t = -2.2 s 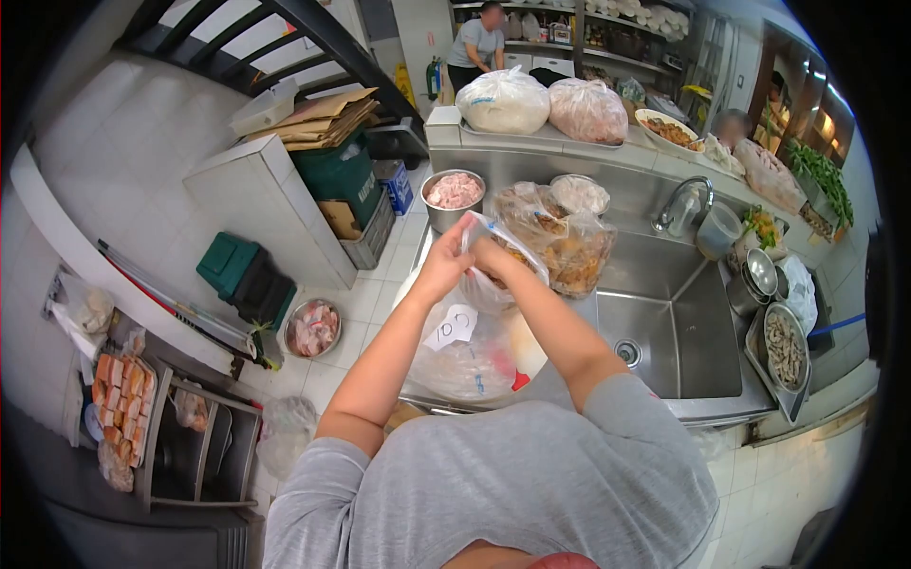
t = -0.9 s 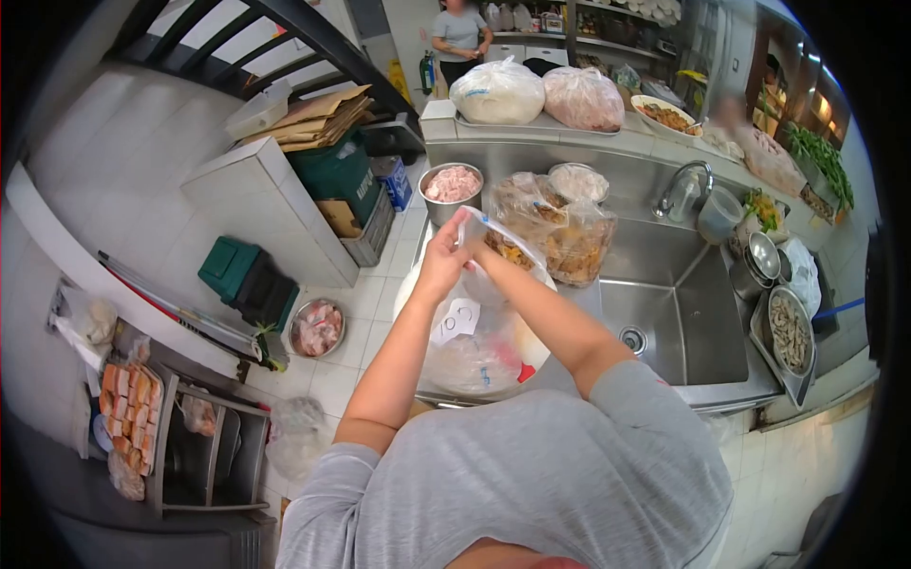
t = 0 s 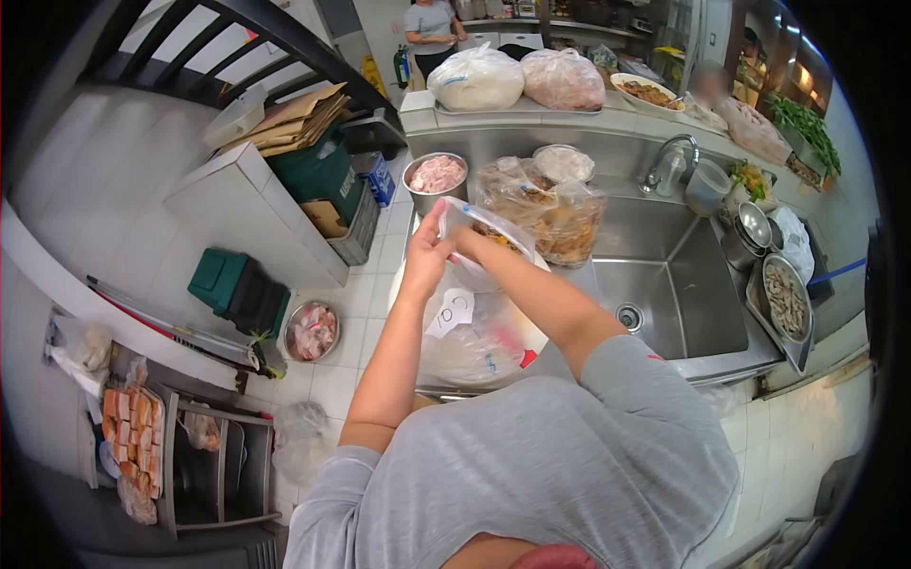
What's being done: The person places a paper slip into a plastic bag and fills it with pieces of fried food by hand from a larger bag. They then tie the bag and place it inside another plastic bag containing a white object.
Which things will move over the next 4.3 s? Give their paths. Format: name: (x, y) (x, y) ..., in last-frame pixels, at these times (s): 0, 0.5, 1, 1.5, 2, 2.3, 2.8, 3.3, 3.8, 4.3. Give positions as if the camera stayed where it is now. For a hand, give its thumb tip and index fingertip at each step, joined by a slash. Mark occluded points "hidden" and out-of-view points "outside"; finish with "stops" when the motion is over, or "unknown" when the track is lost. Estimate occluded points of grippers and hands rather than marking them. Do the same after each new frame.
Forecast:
clear plastic bag with blue print: (487, 249) (485, 248) (488, 244) (486, 244) (488, 240) (489, 251) (493, 254) (502, 256) (508, 254) (495, 252)
wrapped packet of fried food: hidden hidden hidden hidden hidden (489, 256) (485, 256) (489, 253) (570, 229) (491, 235)
left hand: (452, 244)/(443, 201) (453, 244)/(443, 202) (457, 244)/(447, 203) (455, 241)/(445, 199) (453, 242)/(444, 197) (453, 259)/(463, 216) (457, 269)/(458, 221) (471, 263)/(472, 215) (472, 277)/(476, 224) (461, 259)/(454, 210)
right hand: (438, 243)/(433, 226) (442, 247)/(437, 238) (434, 236)/(429, 220) (446, 246)/(441, 234) (451, 241)/(448, 235) (483, 240)/(475, 238) (481, 264)/(475, 249) (492, 274)/(488, 252) (573, 243)/(571, 217) (502, 247)/(494, 209)

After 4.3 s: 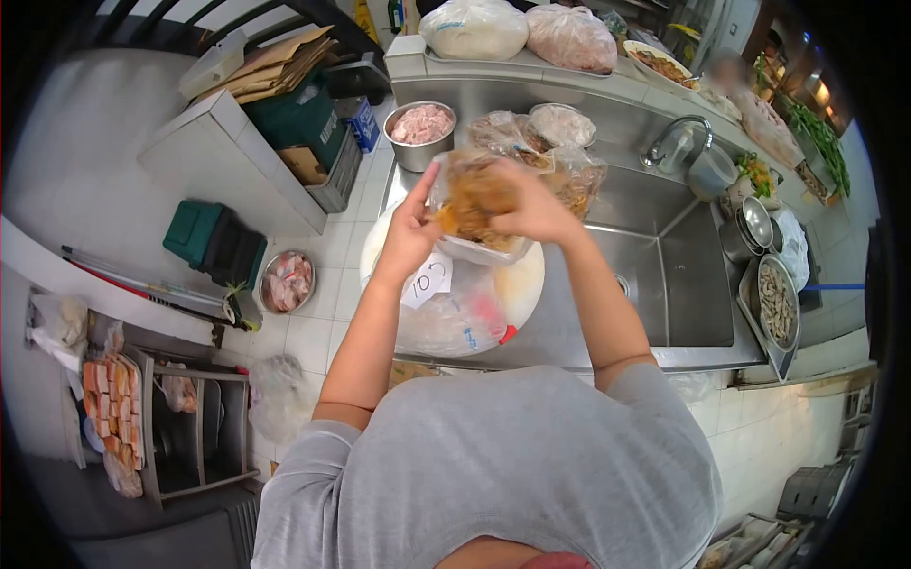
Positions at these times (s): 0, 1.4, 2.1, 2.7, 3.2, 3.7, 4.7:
clear plastic bag with blue print: (481, 220) (464, 212) (463, 218) (461, 215) (469, 212) (463, 208) (471, 199)
wrapped packet of fried food: hidden hidden hidden (519, 147) (483, 127) (454, 195) (469, 203)
left hand: (441, 226)/(436, 170) (427, 219)/(419, 173) (444, 229)/(431, 197) (433, 212)/(417, 182) (436, 202)/(422, 159) (425, 195)/(413, 153) (435, 204)/(422, 160)
right hand: (489, 217)/(483, 172) (492, 148)/(491, 138) (499, 145)/(501, 141) (523, 158)/(535, 149) (492, 148)/(493, 109) (450, 208)/(446, 188) (516, 168)/(528, 147)

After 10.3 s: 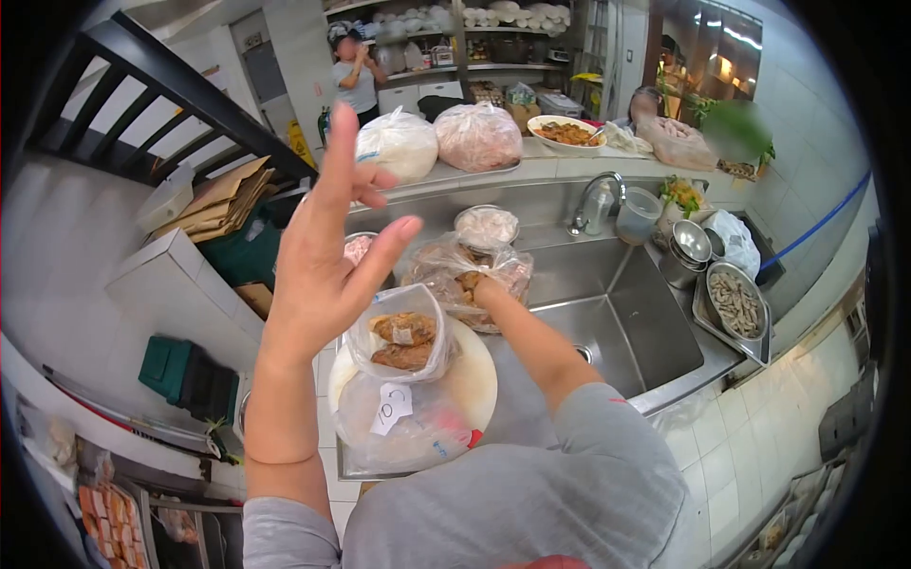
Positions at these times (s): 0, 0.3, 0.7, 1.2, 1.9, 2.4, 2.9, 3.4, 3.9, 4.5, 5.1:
clear plastic bag with blue print: (400, 334) (400, 334) (400, 334) (400, 334) (400, 334) (395, 337) (391, 350) (391, 350) (393, 346) (405, 350) (407, 366)
wrapped packet of fried food: (471, 284) (473, 281) (469, 281) (472, 282) (464, 283) (465, 276) (454, 267) (434, 308) (435, 286) (401, 337) (410, 341)
left hand: (388, 220)/(318, 119) (275, 264)/(238, 232) (368, 322)/(329, 269) (149, 157)/(83, 138) (373, 346)/(359, 326) (370, 356)/(361, 333) (318, 290)/(327, 232) (352, 317)/(333, 297) (366, 356)/(363, 332) (372, 355)/(362, 316) (373, 369)/(365, 324)
right hand: (465, 293)/(467, 281) (462, 287)/(464, 275) (455, 290)/(457, 270) (465, 295)/(470, 280) (467, 303)/(472, 296) (466, 267)/(471, 262) (471, 242)/(463, 236) (450, 273)/(441, 269) (449, 257)/(441, 254) (392, 340)/(388, 325) (398, 351)/(391, 332)

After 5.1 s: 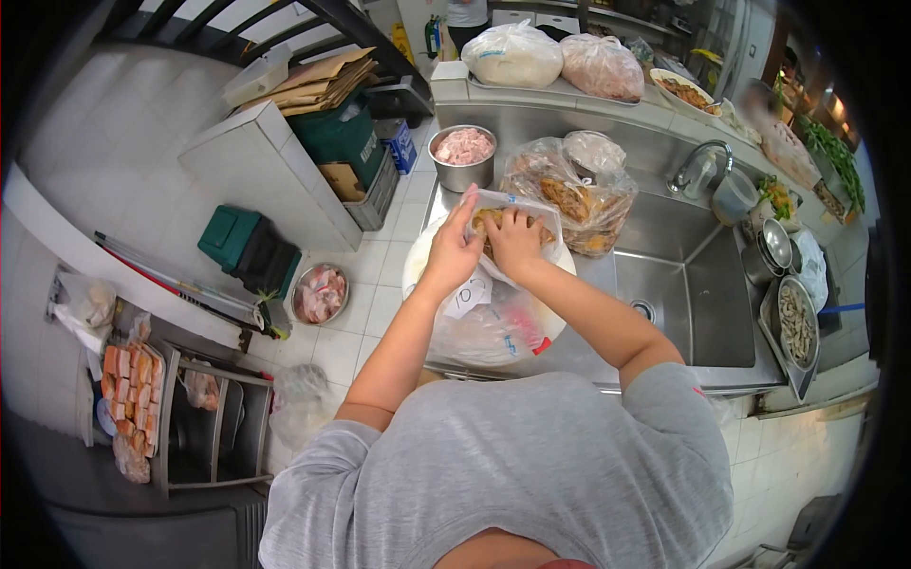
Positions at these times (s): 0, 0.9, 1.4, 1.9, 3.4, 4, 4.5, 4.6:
clear plastic bag with blue print: (515, 238) (529, 237) (519, 234) (523, 233) (524, 272) (530, 259) (528, 221) (532, 216)
wrapped packet of fried food: (510, 228) (619, 209) (562, 188) (507, 238) (526, 293) (555, 267) (518, 215) (517, 210)
left hand: (472, 239)/(477, 191) (485, 264)/(491, 209) (481, 250)/(479, 195) (480, 250)/(485, 191) (500, 307)/(513, 251) (494, 280)/(497, 217) (494, 228)/(493, 174) (496, 219)/(494, 168)
right hand: (495, 235)/(493, 214) (623, 219)/(639, 184) (571, 213)/(590, 165) (503, 251)/(496, 220) (511, 284)/(507, 265) (562, 286)/(568, 265) (518, 223)/(517, 201) (498, 221)/(500, 204)

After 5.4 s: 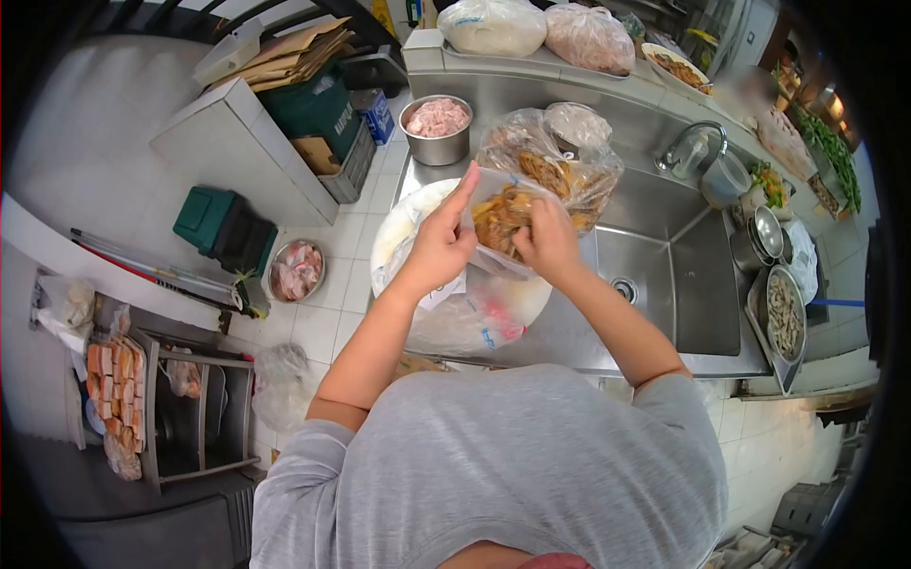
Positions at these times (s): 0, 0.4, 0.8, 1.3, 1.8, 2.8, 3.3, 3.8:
clear plastic bag with blue print: (510, 225) (517, 234) (518, 222) (478, 197) (485, 195) (487, 195) (478, 197) (488, 194)
wrapped packet of fried food: (510, 222) (552, 244) (528, 231) (506, 214) (488, 200) hidden hidden hidden
wrapped packet of fried food: (542, 174) (542, 174) (542, 174) (542, 174) (537, 169) (468, 173) (459, 185) (486, 192)
left hand: (468, 238)/(476, 170) (475, 258)/(495, 193) (474, 257)/(481, 186) (440, 185)/(430, 131) (443, 199)/(433, 141) (443, 171)/(444, 127) (426, 174)/(423, 135) (432, 193)/(422, 147)
right hand: (523, 232)/(528, 215) (575, 247)/(584, 223) (553, 229)/(556, 208) (452, 201)/(448, 191) (527, 155)/(536, 151) (481, 185)/(477, 160) (474, 182)/(471, 177) (536, 159)/(543, 147)

